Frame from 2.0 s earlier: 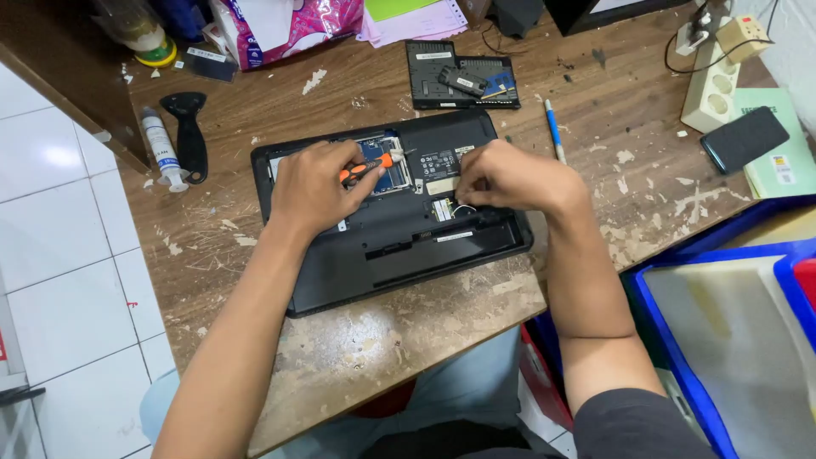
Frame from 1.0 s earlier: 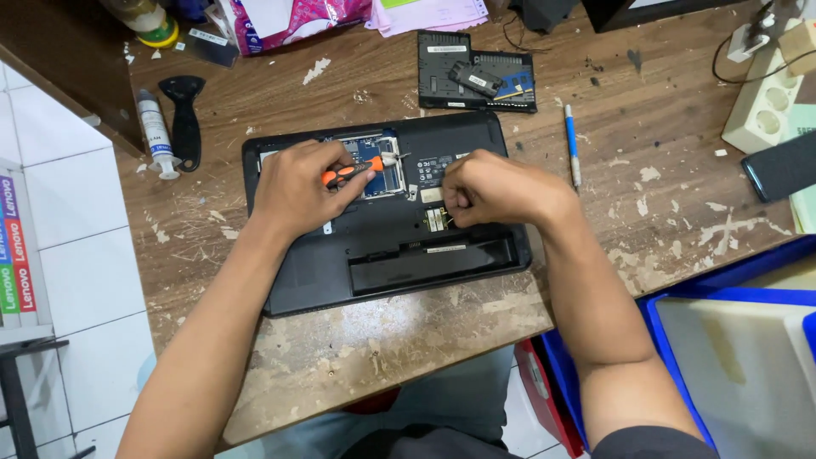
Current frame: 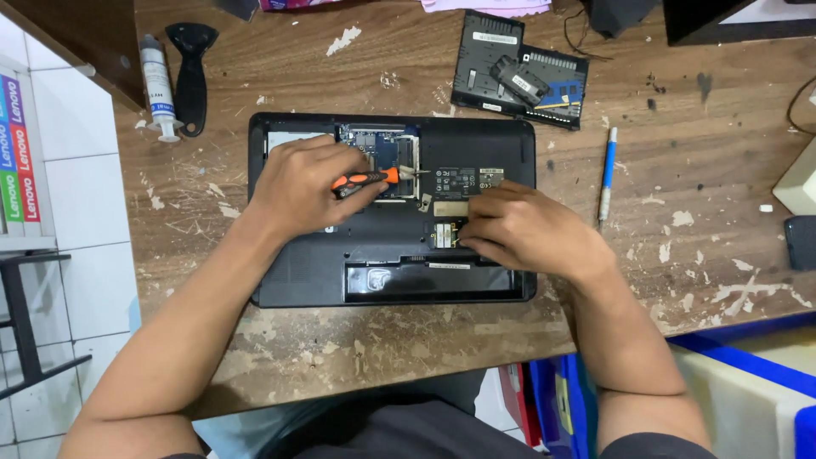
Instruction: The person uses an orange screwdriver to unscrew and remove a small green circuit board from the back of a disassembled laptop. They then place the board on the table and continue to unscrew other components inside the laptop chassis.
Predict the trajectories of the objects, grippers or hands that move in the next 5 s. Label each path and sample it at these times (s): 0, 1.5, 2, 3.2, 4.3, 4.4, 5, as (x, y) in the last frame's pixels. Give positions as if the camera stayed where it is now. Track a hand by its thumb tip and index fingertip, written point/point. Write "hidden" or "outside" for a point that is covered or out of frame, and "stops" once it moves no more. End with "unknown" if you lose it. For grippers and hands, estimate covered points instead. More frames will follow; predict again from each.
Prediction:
orange and black screwdriver: (371, 179) (415, 230) (409, 208) (385, 239) (430, 270) (431, 269) (428, 276)
black opened laptop: (393, 210) (393, 210) (402, 208) (344, 273) stops
left hand: (379, 184)/(361, 177) (414, 238)/(418, 223) (403, 217)/(408, 203) (399, 253)/(390, 214) (389, 283)/(382, 276) (390, 283)/(381, 276) (388, 277)/(382, 269)
right hand: (465, 244)/(470, 242) (496, 171)/(510, 172) (516, 133)/(527, 120) (388, 250)/(390, 231) (417, 284)/(408, 237) (415, 288)/(404, 243) (415, 294)/(403, 274)

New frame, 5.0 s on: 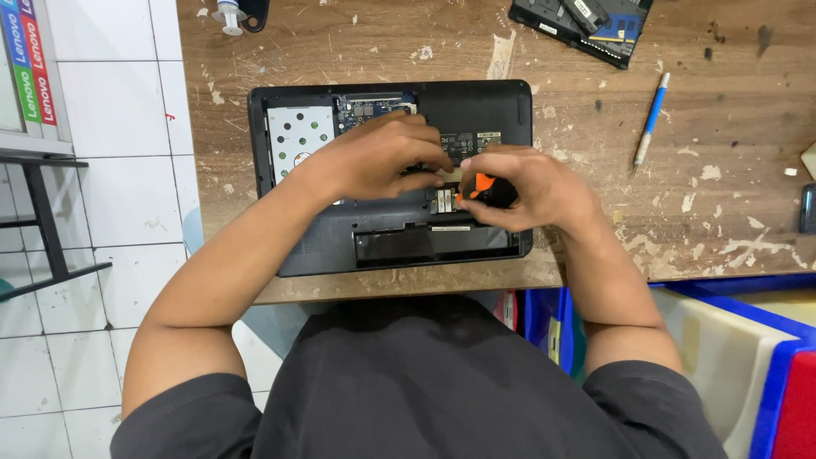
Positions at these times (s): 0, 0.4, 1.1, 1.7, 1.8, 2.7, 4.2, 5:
orange and black screwdriver: (479, 187) (474, 210) hidden hidden hidden hidden (480, 210) (486, 201)
left hand: (443, 185)/(437, 178) (444, 188)/(439, 179) (450, 215)/(450, 204) (463, 214)/(479, 224) (463, 212)/(478, 209) (492, 225)/(516, 189) (497, 239)/(503, 197) (496, 218)/(503, 190)
right hand: (464, 204)/(457, 184) (457, 224)/(476, 210) (463, 221)/(481, 215) (465, 221)/(474, 209) (453, 218)/(473, 205) (480, 219)/(488, 202) (496, 209)/(489, 197) (483, 210)/(485, 185)

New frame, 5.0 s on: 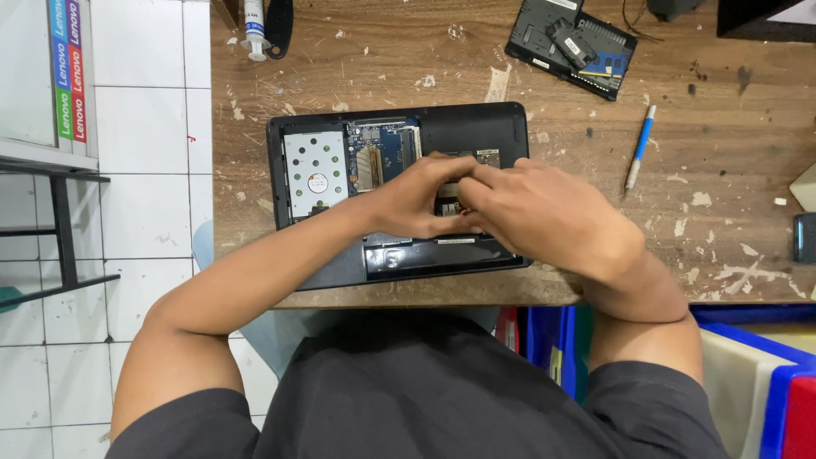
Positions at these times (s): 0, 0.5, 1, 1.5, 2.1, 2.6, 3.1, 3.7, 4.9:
orange and black screwdriver: (477, 210) (481, 204) (507, 180) (540, 167) (481, 195) (477, 197) hidden hidden hidden
left hand: (486, 225)/(492, 199) (482, 226)/(488, 209) (458, 186)/(485, 159) (455, 173)/(464, 162) (444, 209)/(457, 201) (440, 209)/(451, 206) (458, 223)/(468, 203) (479, 231)/(476, 209) (472, 224)/(479, 221)
right hand: (474, 219)/(477, 197) (468, 216)/(479, 199) (518, 190)/(520, 177) (565, 177)/(552, 159) (484, 198)/(494, 194) (480, 204)/(487, 200) (491, 217)/(478, 216) (459, 219)/(475, 202) (486, 227)/(477, 217)

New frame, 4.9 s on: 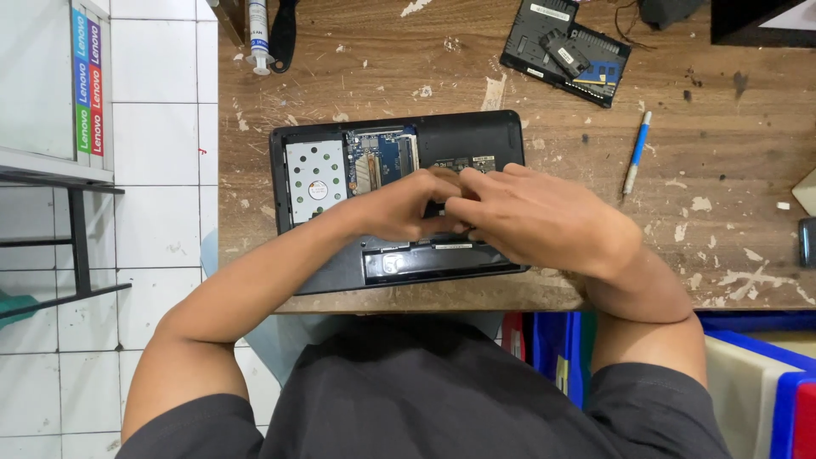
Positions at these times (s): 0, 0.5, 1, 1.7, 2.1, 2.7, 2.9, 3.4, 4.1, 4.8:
orange and black screwdriver: hidden hidden hidden (505, 165) (503, 146) (500, 139) (494, 143) (476, 150) (456, 155) (448, 131)
left hand: (467, 230)/(473, 227) (465, 227)/(476, 219) (484, 240)/(478, 211) (449, 202)/(455, 178) (442, 167)/(442, 149) (431, 148)/(431, 141) (432, 146)/(434, 139) (435, 153)/(440, 146) (445, 172)/(448, 152) (430, 150)/(433, 142)
right hand: (481, 233)/(472, 223) (465, 223)/(465, 201) (452, 220)/(452, 195) (516, 173)/(527, 161) (521, 155)/(517, 143) (527, 146)/(525, 148) (520, 149)/(516, 153) (497, 153)/(489, 162) (475, 165)/(461, 121) (477, 210)/(486, 212)

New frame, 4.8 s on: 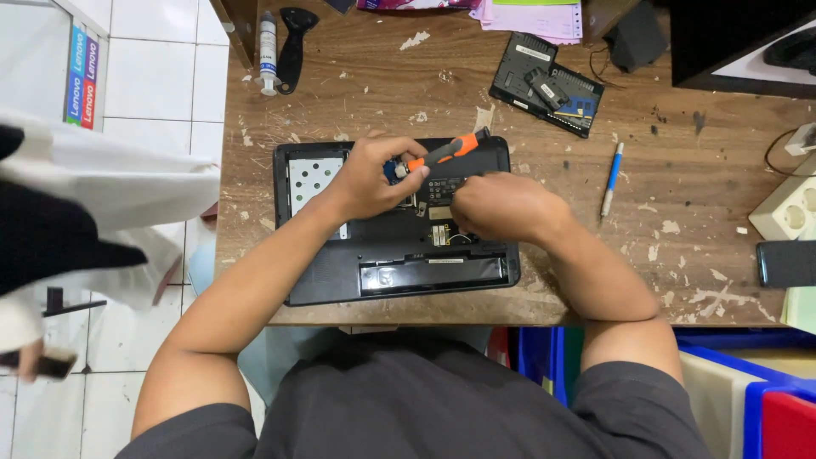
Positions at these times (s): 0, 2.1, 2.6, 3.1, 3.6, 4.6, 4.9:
orange and black screwdriver: (441, 153) (438, 179) (436, 179) (438, 179) (436, 177) stops
left hand: (424, 170)/(427, 162) (420, 186)/(427, 170) stops
right hand: (466, 227)/(474, 229) (475, 391)/(546, 423) (499, 293)/(545, 310) (408, 408)/outside outside (461, 229)/(470, 225) (464, 226)/(472, 219)

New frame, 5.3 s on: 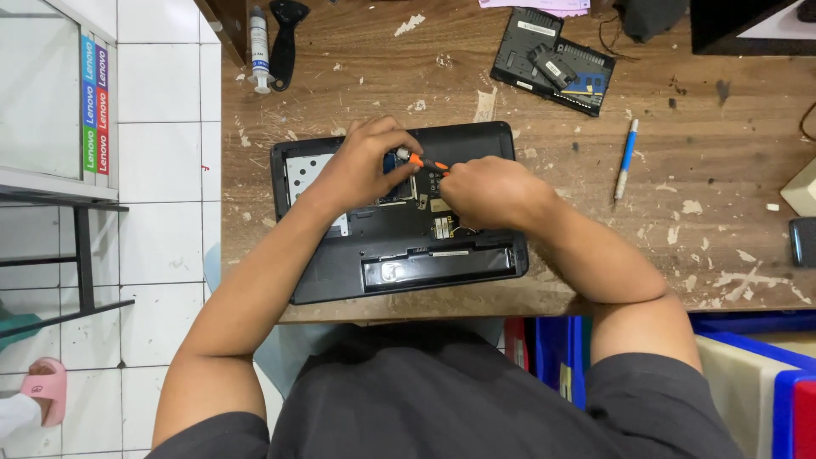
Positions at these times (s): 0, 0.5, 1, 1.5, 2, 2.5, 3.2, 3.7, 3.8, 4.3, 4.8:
left hand: (414, 170)/(419, 156) (415, 171)/(420, 156) (429, 201)/(433, 154) (442, 230)/(445, 157) (443, 232)/(447, 159) (443, 230)/(448, 158) (441, 228)/(449, 156) (441, 227)/(449, 156) (442, 227)/(449, 156) stops
right hand: (468, 219)/(474, 210) (472, 221)/(471, 217) (466, 226)/(470, 220) (466, 225)/(469, 219) (462, 228)/(464, 221) (465, 228)/(470, 223) (464, 229)/(465, 228) (464, 231)/(469, 225) (468, 230)/(472, 225) (469, 230)/(464, 225) (460, 230)/(460, 228)

